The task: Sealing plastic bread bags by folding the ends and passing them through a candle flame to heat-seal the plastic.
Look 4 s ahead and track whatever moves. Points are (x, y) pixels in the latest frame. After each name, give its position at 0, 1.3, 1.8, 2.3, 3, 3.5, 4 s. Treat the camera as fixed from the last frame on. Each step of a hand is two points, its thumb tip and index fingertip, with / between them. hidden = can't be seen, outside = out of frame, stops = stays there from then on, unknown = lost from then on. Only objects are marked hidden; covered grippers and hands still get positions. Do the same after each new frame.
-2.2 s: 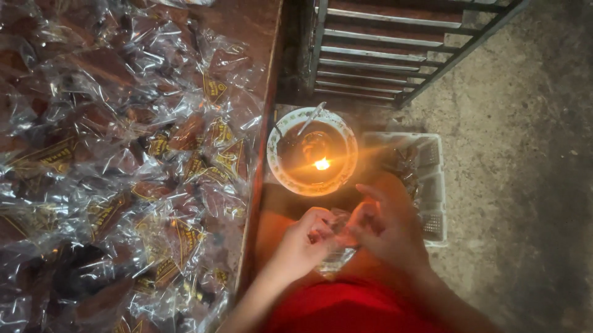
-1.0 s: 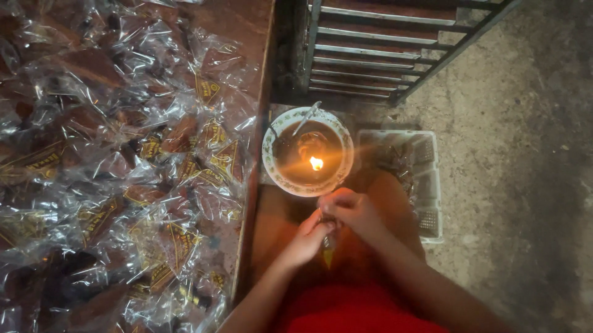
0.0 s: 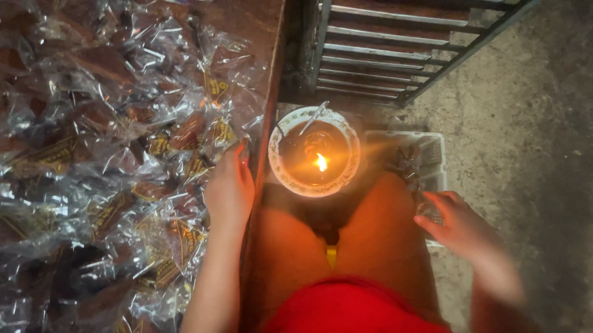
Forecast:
clear bread bag with gold label: (232, 159) (338, 220) (333, 208) (332, 210) (423, 190) hidden hidden
clear bread bag with gold label: (234, 161) (234, 161) (234, 161) (234, 161) (228, 162) (298, 205) (349, 217)
left hand: (242, 163)/(240, 146) (305, 210)/(310, 195) (340, 218)/(339, 209) (343, 219)/(334, 211) (248, 169)/(215, 159) (304, 203)/(295, 168) (350, 230)/(341, 207)
right hand: (417, 216)/(425, 192) (368, 203)/(370, 215) (348, 197)/(351, 185) (329, 181)/(342, 172) (417, 201)/(429, 184) (363, 222)/(370, 192) (345, 213)/(361, 200)

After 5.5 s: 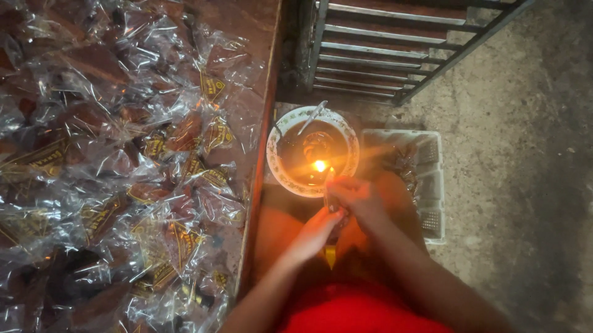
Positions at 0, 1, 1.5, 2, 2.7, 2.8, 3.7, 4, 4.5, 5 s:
clear bread bag with gold label: (334, 209) (421, 189) hidden hidden hidden hidden hidden hidden hidden hidden
clear bread bag with gold label: (219, 201) (212, 199) (206, 182) (339, 227) (342, 246) (338, 245) (335, 220) (338, 220) (323, 203) (410, 194)
left hand: (344, 215)/(347, 213) (213, 222)/(222, 196) (195, 191)/(202, 191) (342, 247)/(330, 208) (320, 234)/(316, 244) (310, 224)/(315, 238) (339, 228)/(327, 211) (344, 235)/(351, 222) (337, 220)/(318, 197) (315, 213)/(322, 202)
right hand: (323, 191)/(325, 193) (438, 185)/(438, 183) (399, 197)/(400, 194) (330, 286)/(344, 290) (359, 234)/(369, 242) (375, 217)/(390, 220) (349, 213)/(349, 216) (332, 209)/(336, 207) (330, 195)/(333, 197) (381, 212)/(389, 199)

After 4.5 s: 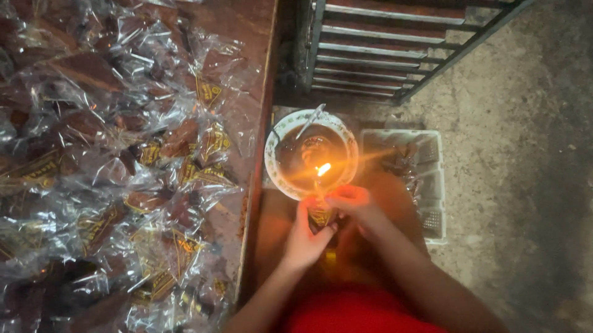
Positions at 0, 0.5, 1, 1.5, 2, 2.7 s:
clear bread bag with gold label: (321, 211) (407, 202) hidden hidden hidden hidden
clear bread bag with gold label: (212, 175) (212, 175) (224, 188) (340, 260) (348, 254) (355, 233)
left hand: (335, 227)/(316, 203) (312, 222)/(320, 210) (238, 198)/(219, 187) (338, 262)/(342, 224) (331, 254)/(327, 259) (337, 254)/(329, 209)
right hand: (327, 202)/(331, 203) (379, 220)/(387, 206) (443, 199)/(438, 198) (337, 261)/(335, 260) (380, 212)/(392, 213) (368, 223)/(378, 234)

